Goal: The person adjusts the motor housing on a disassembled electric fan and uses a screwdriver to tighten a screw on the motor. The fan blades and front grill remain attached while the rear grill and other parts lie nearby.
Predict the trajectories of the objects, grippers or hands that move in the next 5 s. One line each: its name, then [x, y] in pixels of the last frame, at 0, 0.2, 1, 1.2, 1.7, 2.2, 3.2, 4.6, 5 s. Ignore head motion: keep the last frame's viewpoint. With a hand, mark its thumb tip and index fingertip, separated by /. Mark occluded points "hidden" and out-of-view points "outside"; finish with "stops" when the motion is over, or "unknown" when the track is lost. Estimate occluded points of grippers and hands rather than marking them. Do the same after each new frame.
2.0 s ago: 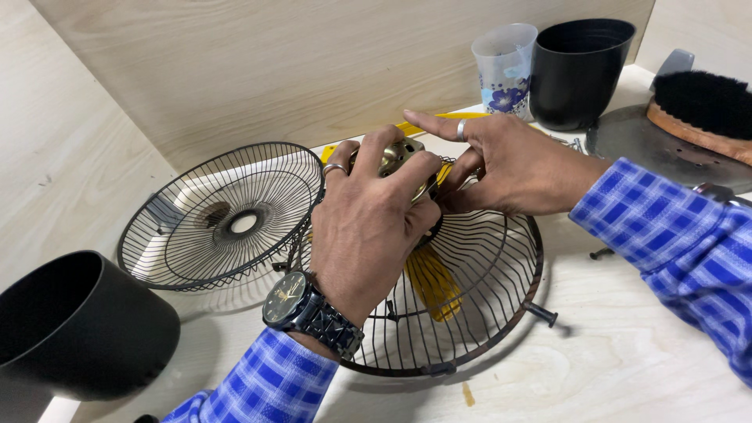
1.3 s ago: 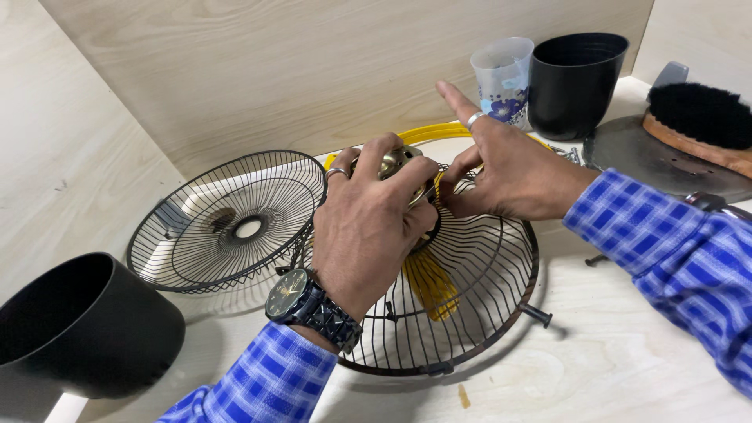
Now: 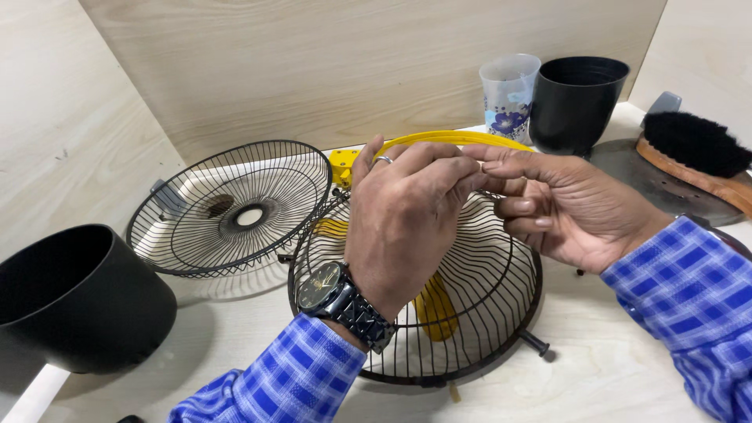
fan motor with attached grill and yellow blades: [417, 258] [416, 258] [421, 248] [413, 253] [411, 249] [415, 239] [410, 240] [407, 242] [409, 247]
black smartphone: [130, 419] hidden hidden hidden hidden hidden outside outside outside
small motor screw: [482, 166] [478, 168] [459, 179] [452, 183] hidden hidden hidden hidden hidden
left hand: [470, 177]/[475, 169] [469, 184]/[472, 175] [464, 215]/[422, 148] [453, 214]/[412, 150] [452, 215]/[410, 149] [96, 340]/[26, 335] outside outside outside
right hand: [500, 162]/[483, 170] [497, 167]/[466, 166] [481, 183]/[469, 181] [477, 183]/[465, 182] [466, 187]/[457, 187] [465, 187]/[458, 187] [460, 189]/[453, 189] [457, 200]/[452, 195] [458, 204]/[455, 199]

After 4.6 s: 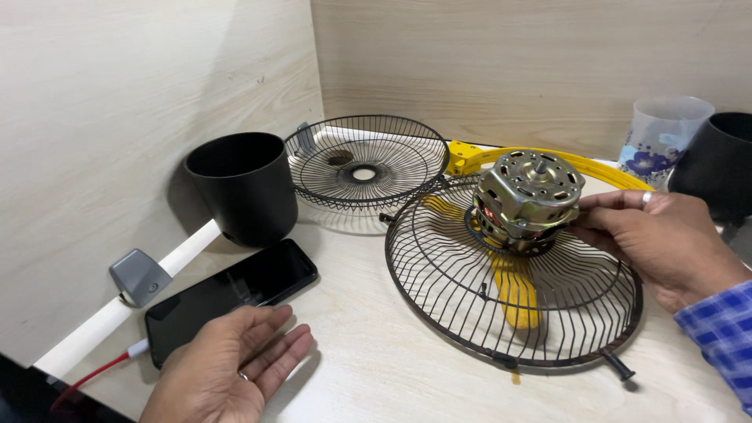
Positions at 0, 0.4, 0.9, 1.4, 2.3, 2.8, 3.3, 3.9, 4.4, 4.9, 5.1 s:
black smartphone: [231, 300] [231, 300] [230, 284] [213, 294] stops
red charging cable: [92, 376] [92, 376] [94, 353] [93, 364] [92, 391] hidden hidden hidden hidden hidden hidden
left hand: [260, 307]/[272, 319] [251, 300]/[256, 304] [277, 310]/[198, 261] [244, 324]/[170, 309] [567, 243]/[519, 138] [581, 238]/[574, 156] [568, 225]/[570, 156] [562, 216]/[574, 157] [565, 211]/[579, 154] [560, 210]/[567, 154] [563, 205]/[571, 152]
right hand: [587, 215]/[581, 211] [588, 219]/[585, 215] [583, 220]/[579, 217] [586, 221]/[582, 219] [585, 216]/[578, 211] [598, 204]/[592, 207] [601, 215]/[595, 211] [584, 221]/[583, 224] [583, 223]/[582, 220] [577, 223]/[577, 208] [577, 216]/[575, 207]

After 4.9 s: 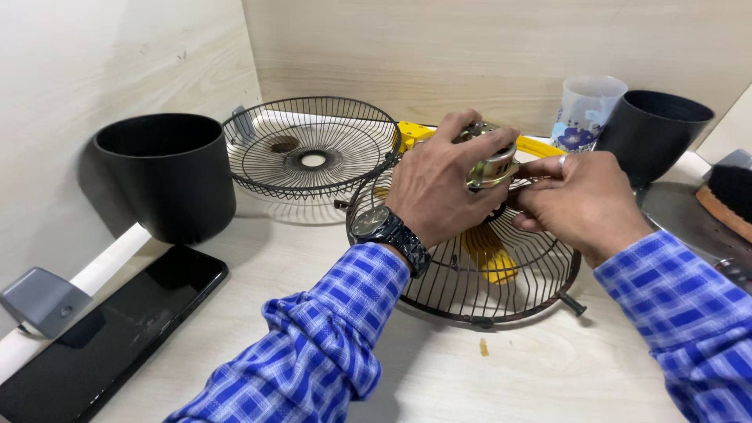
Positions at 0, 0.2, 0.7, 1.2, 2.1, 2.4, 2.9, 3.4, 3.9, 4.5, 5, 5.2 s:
fan motor with attached grill and yellow blades: [470, 217] [475, 214] [477, 212] [480, 221] [483, 227] [485, 226] [479, 220] [483, 221] stops
left hand: [508, 185]/[511, 129] [510, 180]/[515, 127] [510, 177]/[509, 125] [514, 204]/[501, 137] [508, 202]/[538, 154] [513, 202]/[538, 169] [515, 195]/[540, 166] [515, 194]/[527, 166] [519, 194]/[525, 168] [521, 193]/[532, 165] stops
right hand: [523, 196]/[522, 181] [522, 189]/[520, 180] [535, 191]/[536, 184] [581, 179]/[580, 168] [532, 184]/[528, 192] [533, 182]/[525, 192] [528, 187]/[519, 184] [524, 190]/[525, 155] [525, 193]/[519, 125] [530, 190]/[519, 130] stops

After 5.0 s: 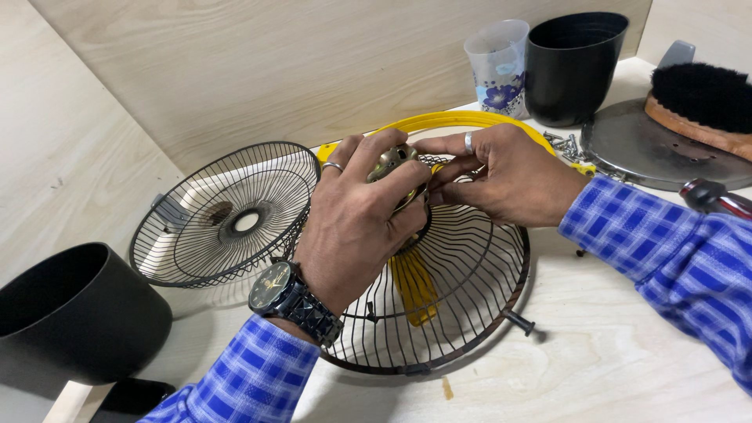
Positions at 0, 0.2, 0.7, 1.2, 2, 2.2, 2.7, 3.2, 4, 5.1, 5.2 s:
fan motor with attached grill and yellow blades: [403, 243] [403, 241] [402, 242] [403, 245] [400, 218] [399, 217] [396, 229] [399, 240] [404, 247] stops
left hand: [421, 206]/[423, 173] [423, 208]/[422, 173] [420, 210]/[431, 165] [419, 205]/[420, 174] [404, 166]/[399, 138] [403, 162]/[399, 133] [412, 185]/[412, 154] [418, 204]/[422, 166] [414, 210]/[424, 169] stops
right hand: [445, 191]/[410, 138] [440, 194]/[407, 137] [432, 205]/[424, 181] [531, 178]/[534, 167] [506, 288]/[502, 252] [477, 287]/[454, 248] [568, 294]/[540, 282] [568, 262]/[565, 234] [441, 175]/[440, 184] [454, 192]/[439, 178] [455, 191]/[440, 180]

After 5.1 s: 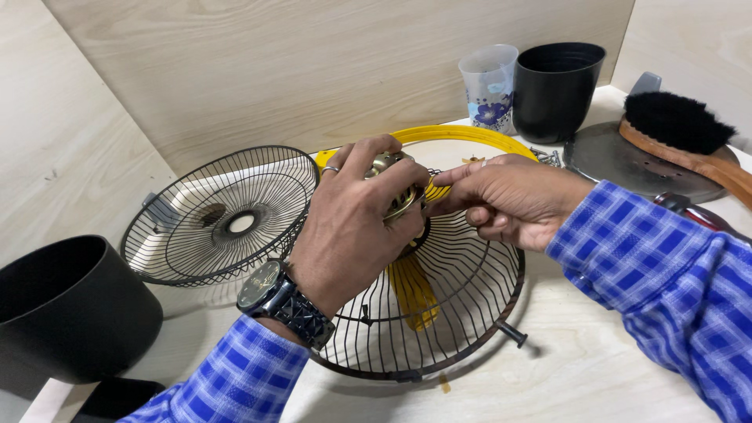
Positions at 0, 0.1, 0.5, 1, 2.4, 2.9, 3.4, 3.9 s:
fan motor with attached grill and yellow blades: [399, 251] [400, 252] [400, 254] [401, 253] [412, 262] [393, 245] stops
red and black screwdriver: [703, 216] [703, 216] [703, 216] [703, 216] outside outside [270, 11] outside
left hand: [414, 215]/[420, 176] [412, 217]/[421, 173] [413, 219]/[417, 154] [414, 216]/[404, 135] [737, 117]/[720, 76] outside outside outside
right hand: [448, 199]/[433, 186] [449, 198]/[434, 188] [448, 196]/[437, 190] [444, 183]/[439, 181] [475, 202]/[452, 193] [473, 199]/[444, 178] [469, 203]/[439, 181] [469, 197]/[442, 180]

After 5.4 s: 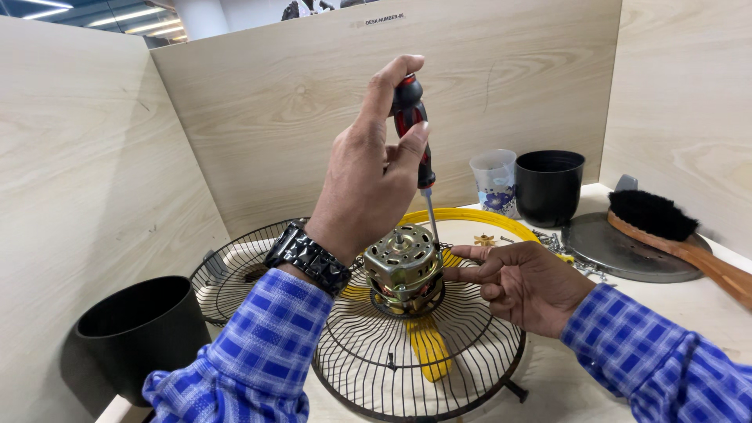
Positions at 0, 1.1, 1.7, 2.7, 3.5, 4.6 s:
left hand: [428, 129]/[413, 56] [444, 123]/[414, 61] [432, 111]/[412, 60] [435, 121]/[425, 69] [440, 122]/[414, 65] [438, 128]/[411, 73]
right hand: [482, 264]/[458, 253] [492, 251]/[460, 254] [493, 252]/[461, 254] [492, 251]/[459, 251] [490, 255]/[462, 247] [500, 259]/[464, 254]

